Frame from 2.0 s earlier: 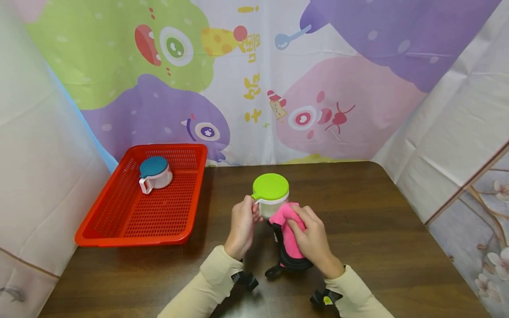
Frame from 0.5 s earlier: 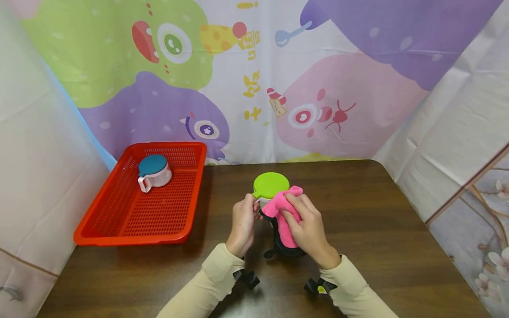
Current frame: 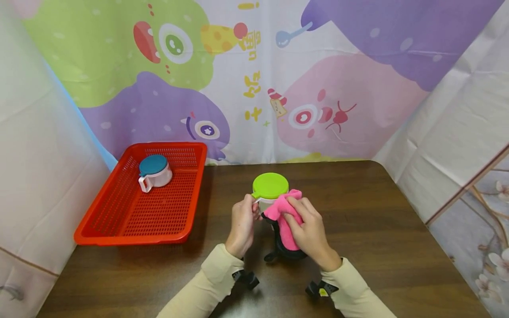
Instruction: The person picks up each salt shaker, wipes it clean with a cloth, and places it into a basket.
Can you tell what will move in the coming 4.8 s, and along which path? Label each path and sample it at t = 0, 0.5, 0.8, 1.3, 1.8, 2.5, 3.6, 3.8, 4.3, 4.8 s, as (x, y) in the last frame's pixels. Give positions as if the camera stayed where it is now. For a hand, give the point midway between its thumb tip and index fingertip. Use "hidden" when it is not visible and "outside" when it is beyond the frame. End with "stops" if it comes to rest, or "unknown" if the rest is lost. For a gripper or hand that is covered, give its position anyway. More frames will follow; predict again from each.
pink cloth with black trim: (285, 223) (288, 223) (290, 223) (293, 224) (296, 222) (297, 220) (294, 219) (294, 220) (295, 221) (298, 221)
left hand: (253, 202) (251, 203) (250, 203) (248, 204) (248, 205) (245, 206) stops
right hand: (281, 204) (283, 203) (285, 201) (288, 198) stops

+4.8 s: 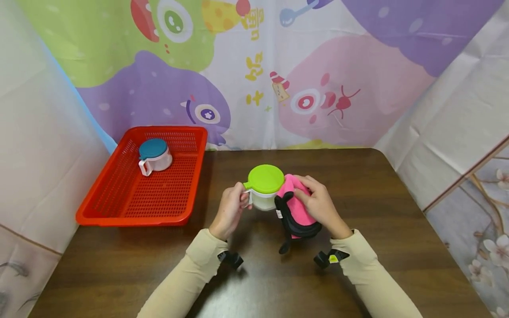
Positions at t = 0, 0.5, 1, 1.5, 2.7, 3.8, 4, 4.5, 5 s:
salt shaker with green lid: (266, 185) (266, 187) (267, 189) (269, 194) (273, 208) (272, 204) (271, 204) (274, 208) (275, 211)
pink cloth with black trim: (297, 208) (300, 205) (302, 202) (306, 200) (306, 198) (310, 201) (309, 202) (309, 200) (305, 193)

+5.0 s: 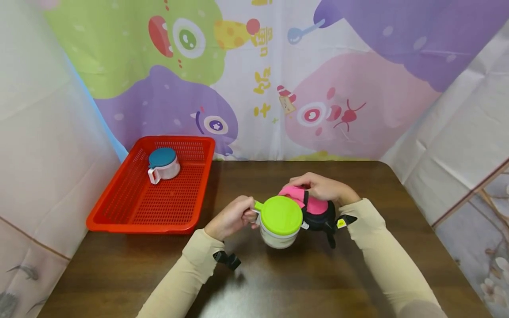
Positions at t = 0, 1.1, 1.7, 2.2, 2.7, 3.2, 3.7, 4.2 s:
salt shaker with green lid: (281, 221) (281, 230) (282, 233) (280, 230) (278, 226) (274, 222) (275, 225) (271, 217)
pink cloth with black trim: (310, 203) (293, 200) (293, 202) (294, 206) (299, 208) (299, 206) (297, 201) (298, 199)
right hand: (286, 194) (268, 198) (264, 202) (267, 202) (268, 201) (271, 196) (272, 192) (278, 185)

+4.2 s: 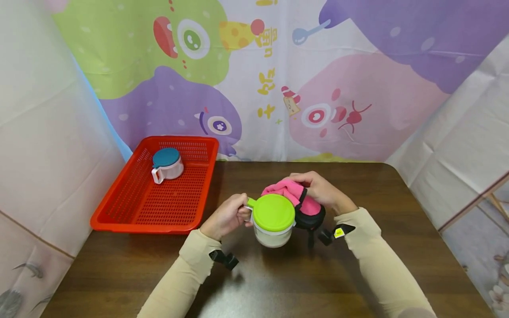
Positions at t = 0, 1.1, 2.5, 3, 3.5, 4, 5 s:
salt shaker with green lid: (274, 219) (267, 204) (268, 199) (267, 202) (270, 205) (273, 209) (271, 219)
pink cloth with black trim: (301, 201) (303, 212) (302, 214) (306, 211) (310, 203) (310, 197) (286, 204)
right hand: (281, 187) (290, 190) (292, 189) (295, 187) (296, 183) (292, 179) (277, 200)

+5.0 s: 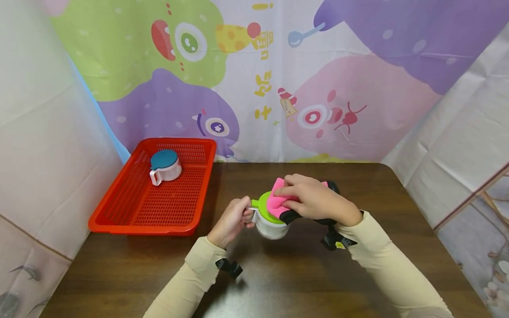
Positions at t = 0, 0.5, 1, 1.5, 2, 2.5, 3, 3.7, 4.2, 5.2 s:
salt shaker with green lid: (269, 219) (269, 228) (271, 233) (277, 230) (278, 227) (275, 222) (271, 216) (266, 213) (263, 216) (269, 233)
pink cloth with black trim: (283, 204) (277, 211) (273, 210) (275, 206) (278, 204) (286, 201) (287, 199) (285, 204) (280, 211) (272, 210)
right hand: (275, 200) (270, 207) (267, 204) (270, 199) (273, 196) (279, 194) (283, 194) (280, 201) (275, 209) (266, 208)

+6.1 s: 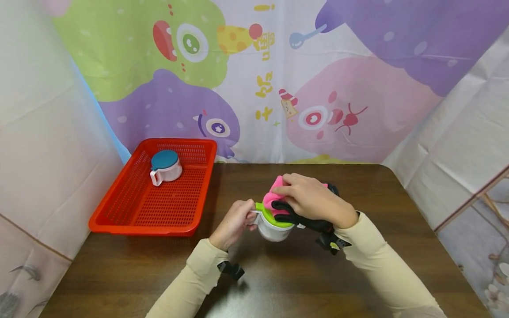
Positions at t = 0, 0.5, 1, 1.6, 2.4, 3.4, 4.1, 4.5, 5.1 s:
salt shaker with green lid: (274, 226) (272, 215) (268, 211) (264, 213) (269, 232) (269, 211) (259, 195) (252, 185) (236, 173)
pink cloth with black trim: (278, 201) (288, 202) (291, 205) (281, 212) (279, 213) (301, 208) (306, 210) (307, 210) (312, 212)
left hand: (249, 209) (245, 206) (242, 204) (247, 206) (251, 211) (243, 205) (231, 193) (224, 186) (210, 178)
right hand: (274, 196) (282, 195) (284, 199) (276, 208) (273, 204) (288, 196) (291, 195) (293, 195) (300, 196)

